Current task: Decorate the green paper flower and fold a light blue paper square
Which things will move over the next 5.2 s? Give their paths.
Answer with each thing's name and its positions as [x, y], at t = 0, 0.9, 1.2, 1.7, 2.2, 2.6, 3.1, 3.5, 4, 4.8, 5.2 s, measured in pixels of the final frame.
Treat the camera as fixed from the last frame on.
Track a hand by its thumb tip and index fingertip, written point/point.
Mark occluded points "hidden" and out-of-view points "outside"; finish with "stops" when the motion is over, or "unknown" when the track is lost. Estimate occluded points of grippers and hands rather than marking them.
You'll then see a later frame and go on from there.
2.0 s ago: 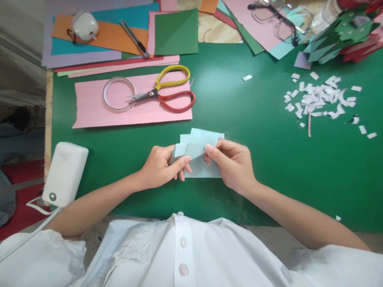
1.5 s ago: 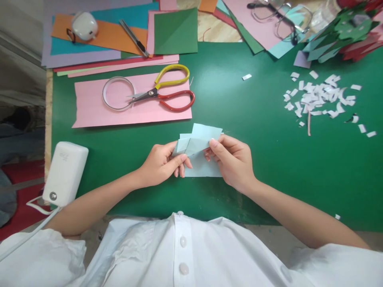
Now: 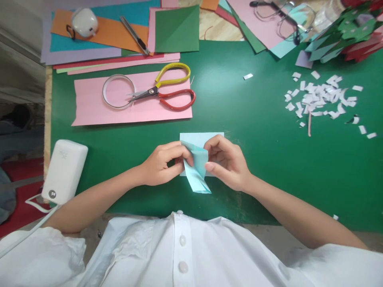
folded light blue paper: [197, 167] [195, 156] [197, 159] [199, 152] [195, 153] [193, 153] [193, 153] [193, 156] [194, 153] [194, 154] [193, 156]
left hand: [181, 161]/[189, 166] [190, 169]/[183, 178] [191, 171]/[183, 179] [188, 161]/[189, 165] [187, 153]/[182, 156] [187, 151]/[176, 154] [191, 155]/[184, 148] [191, 155]/[187, 159] [191, 151]/[184, 156] [186, 153]/[182, 159] [185, 156]/[184, 161]
right hand: [200, 163]/[206, 157] [199, 152]/[202, 150] [200, 149]/[199, 153] [205, 145]/[206, 150] [200, 151]/[200, 155] [198, 154]/[198, 154] [197, 152]/[199, 154] [197, 155]/[196, 156] [199, 152]/[202, 157] [198, 153]/[215, 163] [197, 154]/[210, 164]

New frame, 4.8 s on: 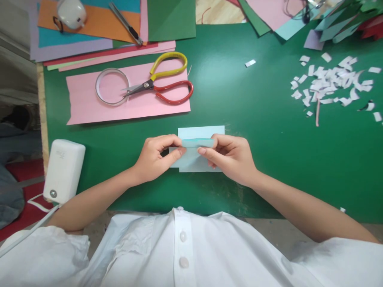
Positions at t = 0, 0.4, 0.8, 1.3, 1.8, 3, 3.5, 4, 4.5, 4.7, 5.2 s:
left hand: [185, 149]/[180, 155] [184, 152]/[183, 157] [185, 153]/[181, 158] [186, 150]/[180, 156] [187, 153]/[177, 159] [186, 142]/[178, 140] [181, 143]/[177, 138] [178, 142]/[182, 144] [184, 147]/[185, 142] [185, 150]/[185, 142] [184, 147]/[192, 146]
right hand: [196, 148]/[215, 158] [195, 150]/[209, 160] [195, 150]/[211, 161] [195, 151]/[205, 160] [198, 146]/[211, 159] [212, 152]/[206, 158] [214, 146]/[216, 143] [211, 144]/[208, 140] [204, 158]/[197, 134] [201, 158]/[194, 133] [200, 152]/[194, 136]

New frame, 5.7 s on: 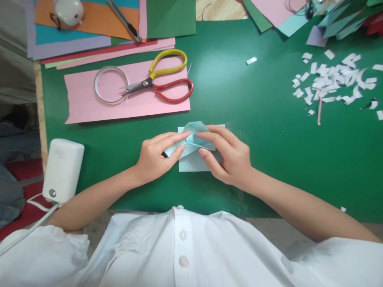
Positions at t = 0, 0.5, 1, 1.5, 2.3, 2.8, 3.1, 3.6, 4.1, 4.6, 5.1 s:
folded light blue paper: [191, 140] [191, 136] [189, 139] [185, 139] [206, 136] [212, 139] [213, 138] [216, 141] [218, 142] [215, 141] [201, 161]
left hand: [184, 145]/[191, 135] [183, 143]/[189, 132] [183, 143]/[184, 129] [186, 144]/[180, 137] [193, 169]/[197, 129] [196, 176]/[207, 139] [195, 172]/[207, 139] [192, 168]/[210, 146] [190, 167]/[209, 152] [189, 165]/[203, 149] [192, 160]/[197, 151]
right hand: [201, 149]/[197, 138] [206, 144]/[199, 139] [200, 152]/[200, 156] [189, 161]/[191, 168] [216, 135]/[221, 122] [220, 125]/[218, 124] [220, 124]/[216, 120] [220, 126]/[221, 125] [224, 128]/[223, 125] [224, 128]/[226, 125] [206, 152]/[199, 157]

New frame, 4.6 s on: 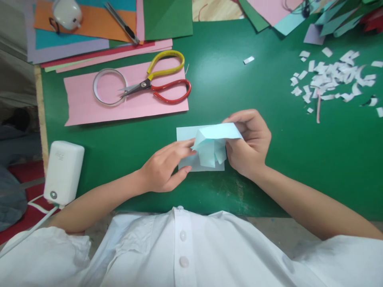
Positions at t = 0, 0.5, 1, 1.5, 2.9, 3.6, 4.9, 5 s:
folded light blue paper: [212, 141] [199, 161] [197, 154] [195, 157] [200, 167] [195, 143] [193, 146] [192, 146]
left hand: [188, 165]/[201, 149] [191, 161]/[195, 151] [190, 154]/[188, 155] [188, 154]/[188, 149] [192, 164]/[205, 162] [187, 151]/[192, 134] [185, 150]/[193, 139] [185, 150]/[192, 135]
right hand: [222, 128]/[223, 125] [204, 152]/[197, 157] [209, 144]/[199, 146] [199, 145]/[200, 149] [196, 145]/[200, 155] [223, 130]/[220, 124] [195, 158]/[187, 130] [195, 158]/[187, 131]

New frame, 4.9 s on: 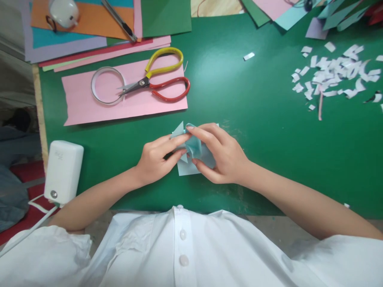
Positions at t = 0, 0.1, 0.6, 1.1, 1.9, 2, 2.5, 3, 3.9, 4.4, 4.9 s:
folded light blue paper: [192, 144] [191, 144] [187, 137] [187, 137] [188, 150] [188, 151] [187, 149] [187, 150] [190, 153] [190, 159] [190, 156]
left hand: [184, 148]/[192, 138] [185, 148]/[191, 133] [184, 150]/[187, 125] [187, 153]/[185, 126] [189, 155]/[190, 136] [187, 154]/[192, 140] [183, 149]/[183, 140] [183, 144]/[185, 144] [187, 150]/[186, 151] [189, 153]/[188, 156] [187, 152]/[187, 152]
right hand: [194, 157]/[186, 129] [194, 157]/[186, 129] [194, 157]/[196, 143] [192, 156]/[191, 155] [203, 157]/[199, 164] [204, 157]/[200, 164] [197, 151]/[191, 143] [198, 150]/[193, 147] [194, 151]/[201, 156] [193, 154]/[200, 161] [192, 151]/[207, 157]

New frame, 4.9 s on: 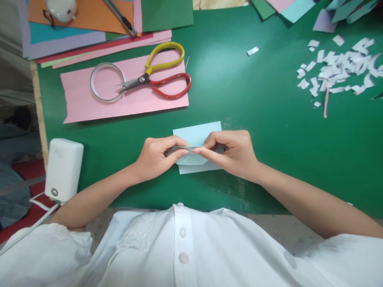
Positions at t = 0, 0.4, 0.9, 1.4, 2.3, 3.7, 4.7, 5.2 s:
folded light blue paper: [191, 154] [191, 149] [192, 144] [192, 138] [187, 131] [196, 151] [191, 162] [192, 166]
left hand: [188, 150]/[188, 150] [186, 148]/[184, 147] [187, 140]/[174, 145] [182, 133]/[170, 139] [170, 123]/[165, 125] [188, 152]/[186, 136] [181, 148]/[189, 149] [182, 151]/[192, 154]
right hand: [193, 149]/[208, 156] [196, 143]/[204, 149] [199, 135]/[214, 144] [203, 131]/[222, 142] [206, 130]/[214, 136] [204, 142]/[219, 156] [194, 159]/[206, 166] [194, 155]/[209, 166]

